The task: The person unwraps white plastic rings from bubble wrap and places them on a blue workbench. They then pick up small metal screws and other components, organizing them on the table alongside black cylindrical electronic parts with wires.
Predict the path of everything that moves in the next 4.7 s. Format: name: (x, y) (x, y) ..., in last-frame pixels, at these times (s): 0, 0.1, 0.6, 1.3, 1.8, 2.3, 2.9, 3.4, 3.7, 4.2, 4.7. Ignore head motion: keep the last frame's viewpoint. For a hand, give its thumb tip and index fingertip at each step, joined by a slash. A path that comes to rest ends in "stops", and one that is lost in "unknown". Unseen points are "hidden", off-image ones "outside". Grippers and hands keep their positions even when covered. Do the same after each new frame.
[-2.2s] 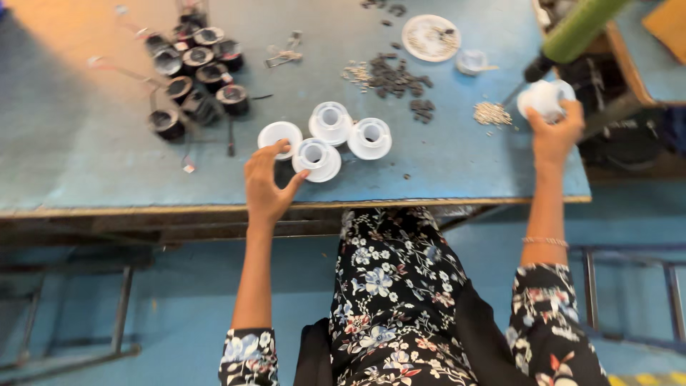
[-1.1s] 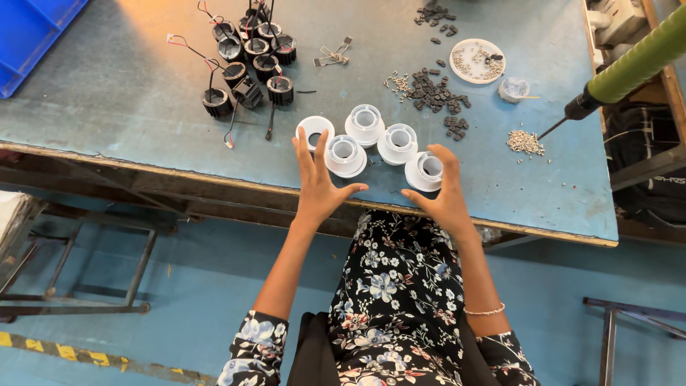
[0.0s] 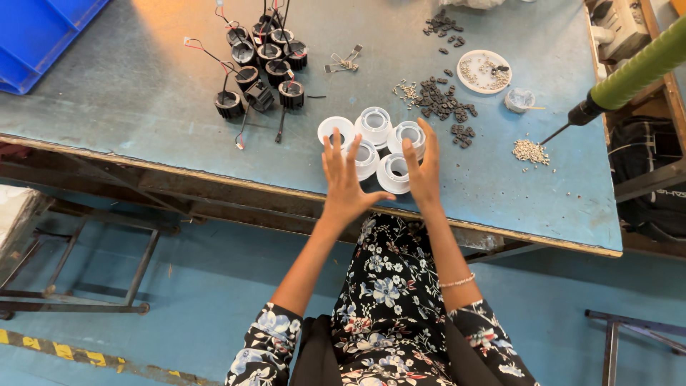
white plastic ring: (336, 133) (337, 132) (333, 130) (325, 107) (321, 101) (321, 101) (321, 101) (321, 101) (321, 101) (321, 97) (315, 75)
white plastic ring: (361, 159) (362, 157) (360, 147) (355, 120) (351, 113) (351, 113) (351, 113) (351, 113) (351, 113) (352, 122) (345, 88)
white plastic ring: (374, 124) (374, 124) (370, 114) (357, 87) (352, 83) (352, 83) (352, 83) (352, 83) (352, 83) (353, 88) (351, 59)
white plastic ring: (407, 138) (407, 137) (400, 132) (384, 105) (384, 97) (384, 97) (384, 97) (384, 97) (384, 97) (385, 103) (379, 78)
white plastic ring: (397, 172) (398, 170) (393, 164) (383, 137) (382, 128) (382, 128) (382, 128) (382, 128) (382, 128) (384, 134) (371, 105)
metal spring clips: (344, 61) (344, 61) (344, 61) (344, 61) (337, 56) (352, 59) (366, 60) (404, 43) stops
left hand: (397, 201)/(356, 136) (409, 200)/(364, 141) (402, 190)/(369, 133) (381, 163)/(365, 106) (374, 151)/(353, 96) (377, 152)/(356, 99) (377, 152)/(357, 100) (377, 153)/(356, 102) (378, 154)/(352, 98) (356, 122)/(333, 97) (353, 78)/(341, 76)
right hand: (405, 143)/(416, 124) (407, 129)/(408, 115) (391, 125)/(383, 114) (373, 100)/(369, 88) (344, 64)/(338, 49) (357, 68)/(358, 59) (373, 60)/(374, 47) (406, 38)/(409, 24) (393, 96)/(394, 57) (374, 161)/(391, 102) (362, 132)/(379, 81)

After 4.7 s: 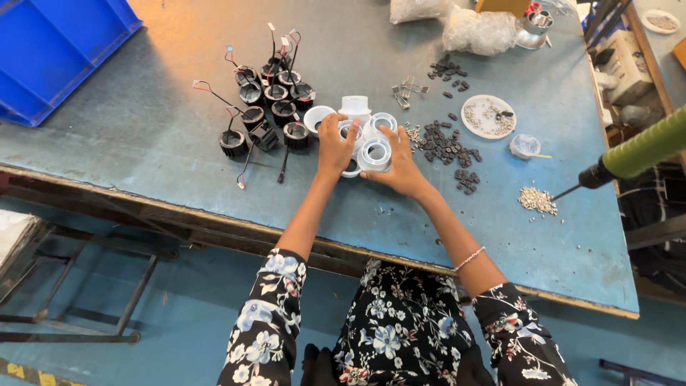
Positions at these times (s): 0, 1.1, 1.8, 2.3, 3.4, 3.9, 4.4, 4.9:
white plastic ring: (348, 134) (348, 122) (347, 119) (319, 157) (302, 158) (306, 163) (344, 162) (340, 167)
white plastic ring: (355, 107) (351, 85) (359, 76) stops
white plastic ring: (383, 127) (383, 111) (381, 107) (381, 107) (367, 146) (366, 182) (370, 187) (370, 187)
white plastic ring: (374, 153) (379, 139) (376, 134) (435, 108) (420, 161) (404, 170) stops
white plastic ring: (349, 166) (370, 130) stops
left hand: (357, 124)/(345, 121) (338, 84)/(334, 79) (346, 132)/(337, 123) (300, 142)/(310, 160) (360, 130)/(361, 146) (362, 176)/(332, 152) (354, 152)/(339, 133) (287, 134)/(285, 101)
right hand: (364, 178)/(382, 128) (369, 157)/(384, 116) (369, 154)/(374, 139) (440, 103)/(432, 111) (415, 151)/(418, 160) (411, 153)/(408, 157) (407, 162)/(404, 160) (407, 164)/(403, 161)

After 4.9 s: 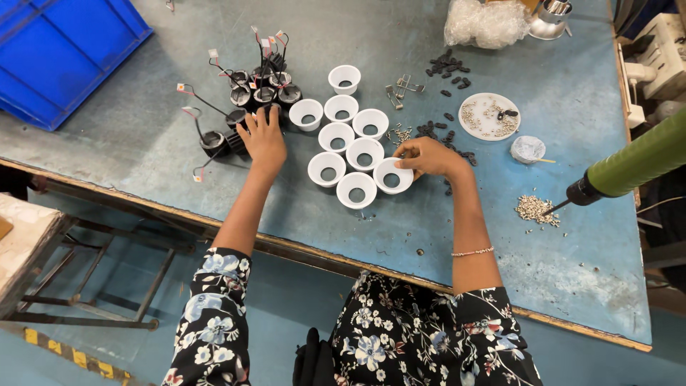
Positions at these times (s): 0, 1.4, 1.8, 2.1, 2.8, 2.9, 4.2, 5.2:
white plastic ring: (307, 114) (345, 46) (331, 40) (323, 29) stops
white plastic ring: (327, 169) (364, 84) (382, 58) (413, 22) stops
white plastic ring: (344, 79) (325, 34) (315, 27) (302, 20) stops
white plastic ring: (356, 190) (356, 190) (356, 190) (356, 190) (357, 174) (357, 170) (319, 91) (377, 46)
white plastic ring: (393, 175) (395, 172) (394, 170) (394, 168) (387, 152) (384, 145) (361, 92) (403, 43)
white plastic ring: (337, 137) (330, 70) (346, 55) (350, 49) stops
white plastic ring: (341, 109) (369, 57) (365, 33) stops
white plastic ring: (371, 123) (371, 123) (371, 123) (371, 123) (371, 123) (371, 123) (358, 67) (378, 25)
white plastic ring: (364, 154) (364, 154) (364, 154) (364, 154) (352, 137) (349, 134) (329, 65) (350, 34)
left hand: (277, 136)/(274, 104) (362, 82)/(361, 64) (377, 52)/(367, 31) (378, 120)/(373, 108) (355, 170)/(377, 156) (355, 169)/(375, 154) (356, 94)/(352, 75) (388, 38)/(376, 12)
right hand: (396, 166)/(394, 163) (396, 165)/(395, 160) (395, 164)/(395, 159) (394, 161)/(395, 156) (409, 137)/(409, 144) stops

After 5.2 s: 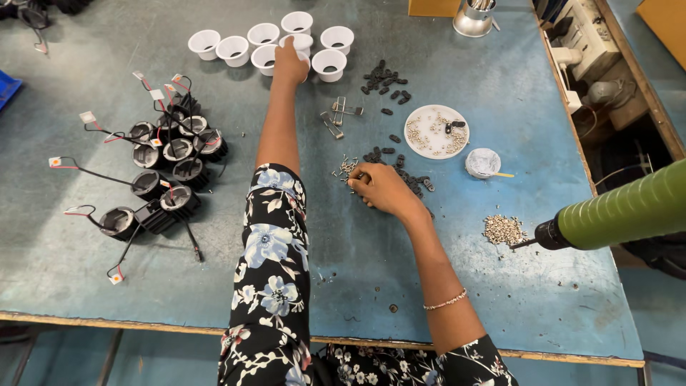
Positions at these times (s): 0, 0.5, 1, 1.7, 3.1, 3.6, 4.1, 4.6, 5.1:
left hand: (311, 57)/(291, 29) (304, 70)/(298, 68) (325, 67)/(308, 72) (223, 229)/(223, 238) (205, 226)/(215, 238) (205, 227)/(215, 240) (205, 226)/(214, 238) stops
right hand: (349, 183)/(352, 184) (348, 184)/(351, 186) (347, 183)/(352, 184) (352, 180)/(355, 180) (348, 182)/(344, 178) (350, 180)/(347, 173) stops

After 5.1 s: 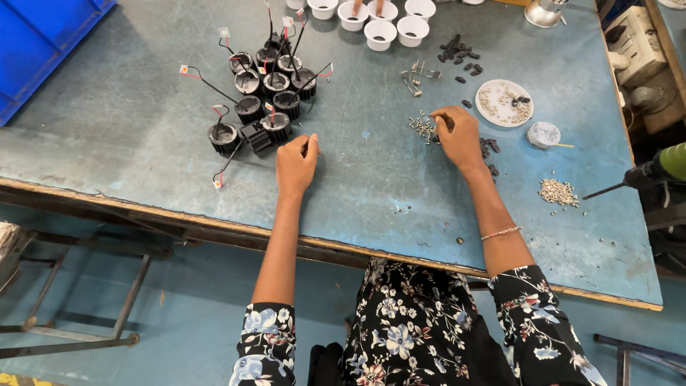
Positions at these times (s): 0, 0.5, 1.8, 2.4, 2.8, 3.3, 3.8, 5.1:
white plastic ring: hidden hidden outside (406, 164) (389, 273) (417, 275) (403, 234) (383, 227)
clear bubble wrap pouch: hidden hidden outside (389, 144) (407, 277) (443, 274) (414, 239) (404, 229)
left hand: (314, 137)/(315, 150) (329, 122)/(332, 136) (387, 92)/(381, 105) (382, 156)/(414, 156) (364, 259)/(391, 243) (378, 249)/(385, 227) (381, 215)/(386, 197) (359, 207)/(369, 196)
right hand: (438, 120)/(435, 115) (434, 120)/(432, 115) outside (436, 123)/(419, 107) (456, 305)/(449, 294) (472, 284)/(464, 289) (427, 235)/(426, 227) (419, 233)/(415, 225)

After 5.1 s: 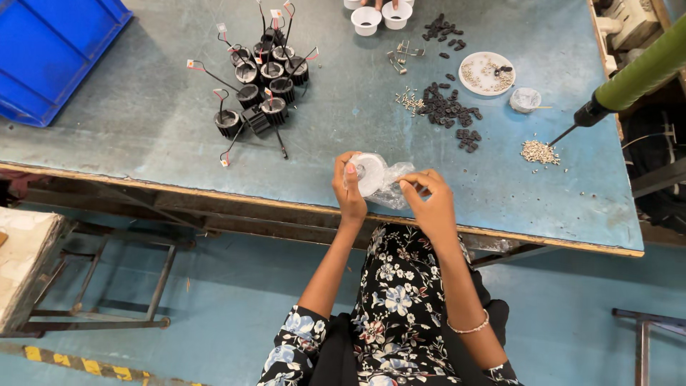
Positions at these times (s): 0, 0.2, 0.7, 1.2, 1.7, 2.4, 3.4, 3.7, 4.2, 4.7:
white plastic ring: (366, 174) (368, 175) (389, 180) (470, 185) (471, 189) (496, 178) (510, 155) stops
clear bubble wrap pouch: (391, 184) (393, 186) (404, 188) (386, 180) (393, 182) (393, 184) (414, 188) (473, 195) (417, 206) hidden
left hand: (348, 165)/(358, 157) (352, 165)/(361, 156) (361, 161)/(374, 157) (343, 156)/(351, 162) (353, 155)/(360, 161) (355, 154)/(361, 160) (387, 180)/(412, 173) (420, 191)/(440, 182) (403, 182)/(424, 160) (439, 202)/(445, 209)
right hand: (406, 187)/(402, 181) (399, 197)/(388, 190) (405, 189)/(402, 187) (497, 188)/(498, 202) (492, 196)/(493, 211) (513, 181)/(509, 197) (409, 196)/(410, 174) (460, 184)/(469, 184) (405, 200)/(413, 177) (446, 191)/(482, 169)

